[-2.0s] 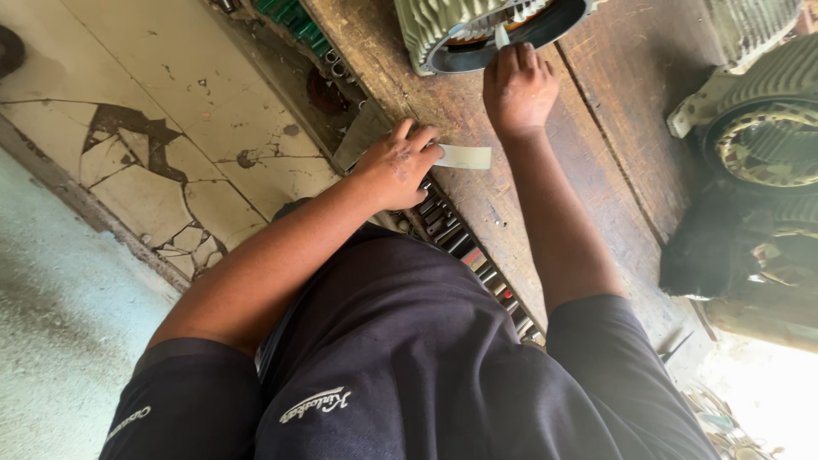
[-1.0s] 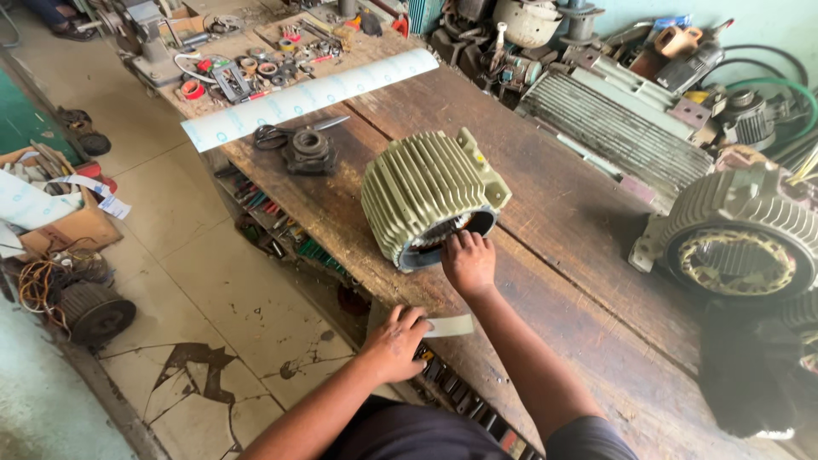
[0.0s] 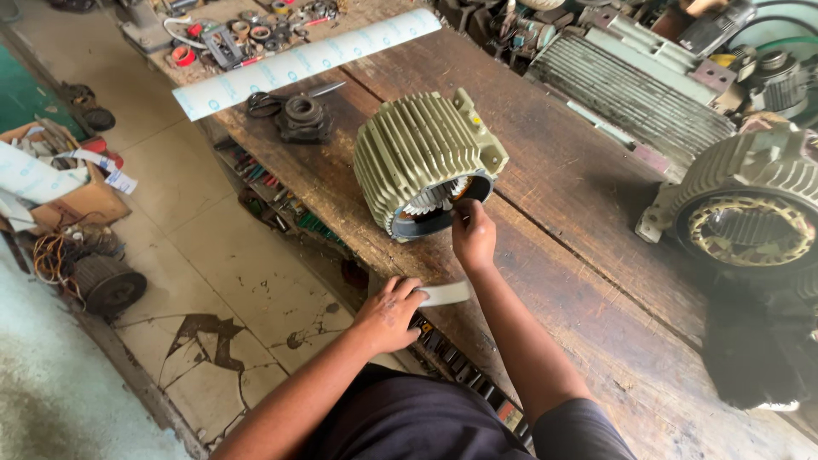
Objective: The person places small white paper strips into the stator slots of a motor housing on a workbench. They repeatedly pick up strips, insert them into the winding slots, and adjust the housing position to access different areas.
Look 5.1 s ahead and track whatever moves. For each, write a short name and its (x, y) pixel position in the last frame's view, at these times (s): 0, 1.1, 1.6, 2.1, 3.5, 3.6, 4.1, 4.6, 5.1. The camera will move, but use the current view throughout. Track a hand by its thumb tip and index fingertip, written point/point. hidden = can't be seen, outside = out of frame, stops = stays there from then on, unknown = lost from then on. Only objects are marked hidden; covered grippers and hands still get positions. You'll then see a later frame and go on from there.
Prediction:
green finned motor housing: (424, 162) (424, 162) (424, 162) (424, 162) (417, 164) (418, 164) (424, 170) (434, 182) (434, 182)
white paper strip: (442, 295) (435, 259) (436, 260) (434, 262) (413, 255) (396, 261) (415, 278) (476, 245) (377, 279)
left hand: (415, 333)/(422, 292) (418, 282)/(420, 266) (421, 283)/(424, 266) (419, 284)/(424, 266) (362, 201)/(356, 133) (361, 202)/(355, 132) (406, 267)/(362, 212) (382, 238)/(384, 241) (386, 206)/(377, 207)
right hand: (455, 212)/(458, 206) (451, 202)/(455, 198) (449, 199)/(457, 198) (447, 201)/(451, 199) (431, 246)/(430, 243) (424, 246)/(418, 244) (446, 255)/(440, 252) (505, 229)/(498, 224) (401, 268)/(400, 263)

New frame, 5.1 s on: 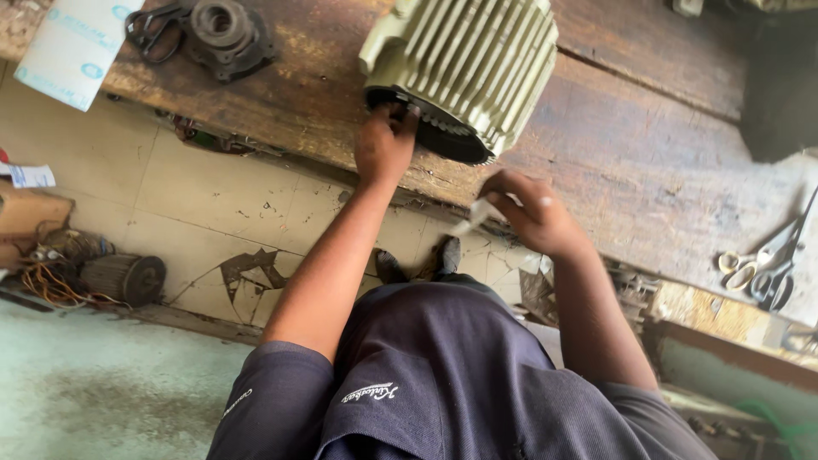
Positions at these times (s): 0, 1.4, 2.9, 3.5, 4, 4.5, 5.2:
white paper strip: (470, 218) (515, 186) (542, 204) (546, 189) (510, 192) (479, 207) (460, 221)
left hand: (416, 113)/(402, 115) (424, 146)/(396, 123) (524, 195)/(516, 183) (515, 193)/(513, 188) (494, 197)/(492, 186) (469, 207)/(467, 204) (452, 214)/(453, 206)
right hand: (490, 198)/(485, 193) (532, 170)/(530, 168) (547, 185)/(543, 179) (557, 197)/(552, 175) (529, 211)/(528, 179) (489, 221)/(492, 193) (460, 241)/(467, 209)

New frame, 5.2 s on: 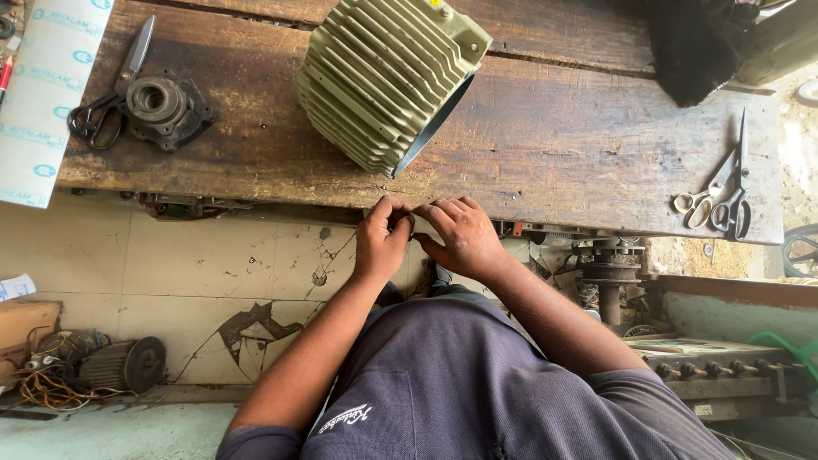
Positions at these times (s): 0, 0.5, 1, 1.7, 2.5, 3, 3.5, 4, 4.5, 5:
white paper strip: (417, 221) (411, 224) (418, 223) (455, 188) (476, 164) (480, 164) stops
left hand: (410, 217)/(408, 210) (403, 221)/(403, 214) (404, 220)/(409, 213) (443, 196)/(442, 189) (460, 168)/(459, 162) (464, 165)/(463, 159) (468, 170)/(466, 164) (466, 174)/(466, 168) stops
right hand: (421, 239)/(418, 208) (414, 240)/(410, 212) (420, 237)/(417, 210) (464, 196)/(461, 171) (491, 177)/(484, 150) (490, 178)/(483, 148) (492, 183)/(486, 153) (492, 186)/(488, 156) (496, 182)/(491, 159) (501, 177)/(497, 153)

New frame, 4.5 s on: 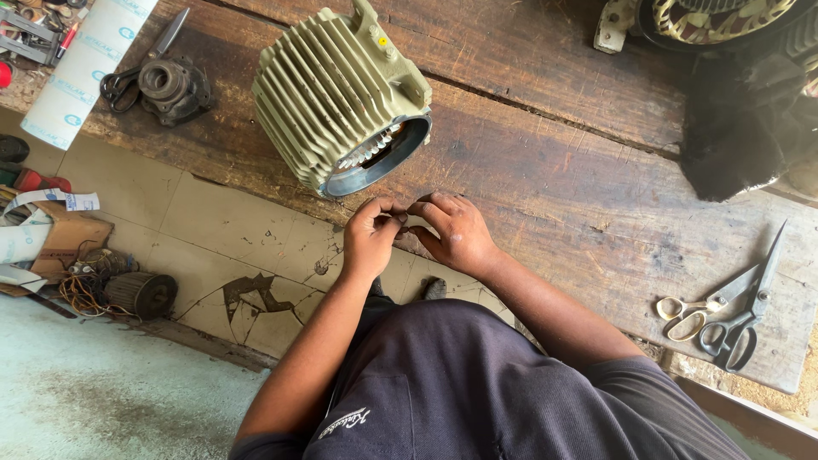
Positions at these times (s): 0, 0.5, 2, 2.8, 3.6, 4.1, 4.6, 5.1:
white paper strip: (413, 220) (412, 216) (417, 223) (417, 226) (423, 219) (404, 231) (403, 225) (385, 232)
left hand: (401, 217)/(403, 210) (404, 221)/(403, 215) (399, 225)/(400, 215) (404, 230)/(404, 219) (403, 227)/(402, 209) (397, 225)/(398, 218) (393, 226)/(395, 220) (380, 220)/(382, 222)
right hand: (418, 232)/(412, 209) (420, 229)/(414, 205) (413, 235)/(411, 215) (414, 238)/(418, 218) (415, 228)/(417, 211) (415, 229)/(405, 213) (410, 230)/(405, 212) (392, 238)/(380, 220)

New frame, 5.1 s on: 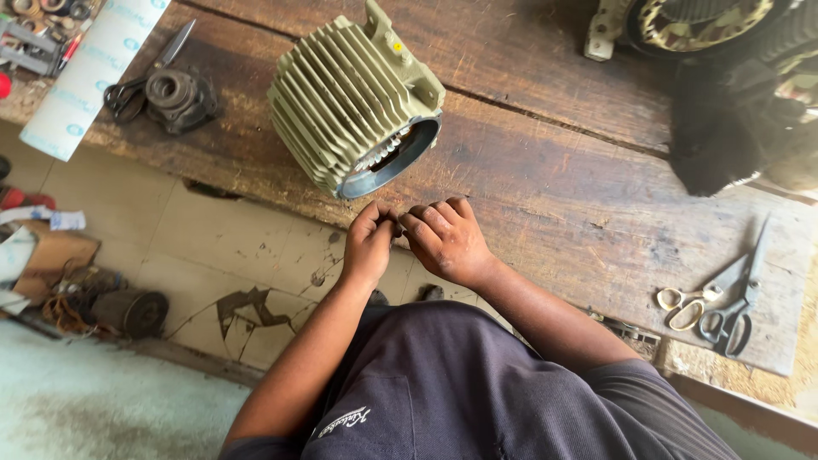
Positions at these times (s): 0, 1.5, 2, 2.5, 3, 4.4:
white paper strip: (400, 230) (355, 235) (348, 229) (385, 230) (370, 244) (423, 232)
left hand: (393, 219)/(395, 222) (348, 228)/(351, 225) (342, 233)/(344, 216) (374, 268)/(374, 258) (367, 244)/(369, 237) (415, 227)/(414, 222)
right hand: (410, 234)/(399, 215) (345, 247)/(349, 223) (343, 249)/(342, 217) (392, 227)/(401, 211) (380, 253)/(370, 236) (427, 247)/(426, 221)

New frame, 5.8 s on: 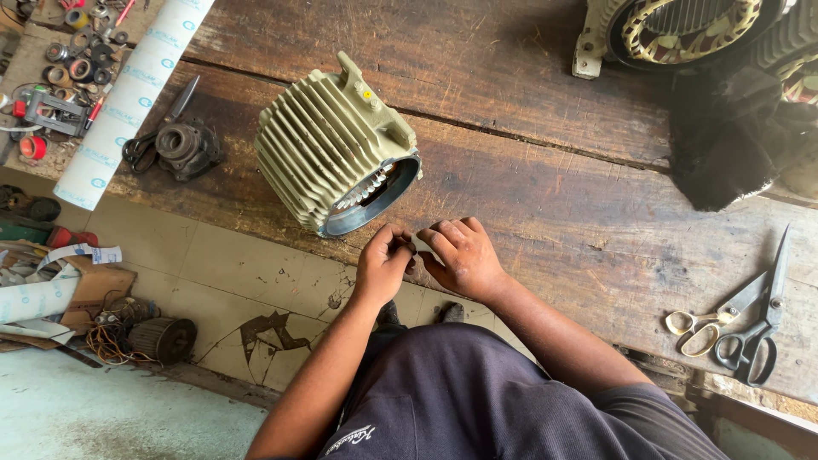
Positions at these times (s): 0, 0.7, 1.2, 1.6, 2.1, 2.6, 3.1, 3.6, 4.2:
white paper strip: (419, 245) (418, 244) (417, 249) (417, 254) (424, 258) (433, 259) (433, 258) (426, 262) (413, 258)
left hand: (411, 246)/(411, 241) (409, 247)/(410, 244) (406, 250)/(407, 247) (402, 252)/(405, 249) (410, 250)/(409, 245) (412, 255)/(414, 249) (416, 270)/(417, 250) (415, 267)/(411, 257) (399, 264)/(398, 250)
right hand: (425, 258)/(420, 234) (427, 258)/(422, 236) (425, 265)/(419, 242) (422, 271)/(418, 244) (419, 276)/(422, 246) (427, 272)/(430, 250) (424, 269)/(431, 249) (421, 272)/(424, 254) (414, 266)/(413, 252)

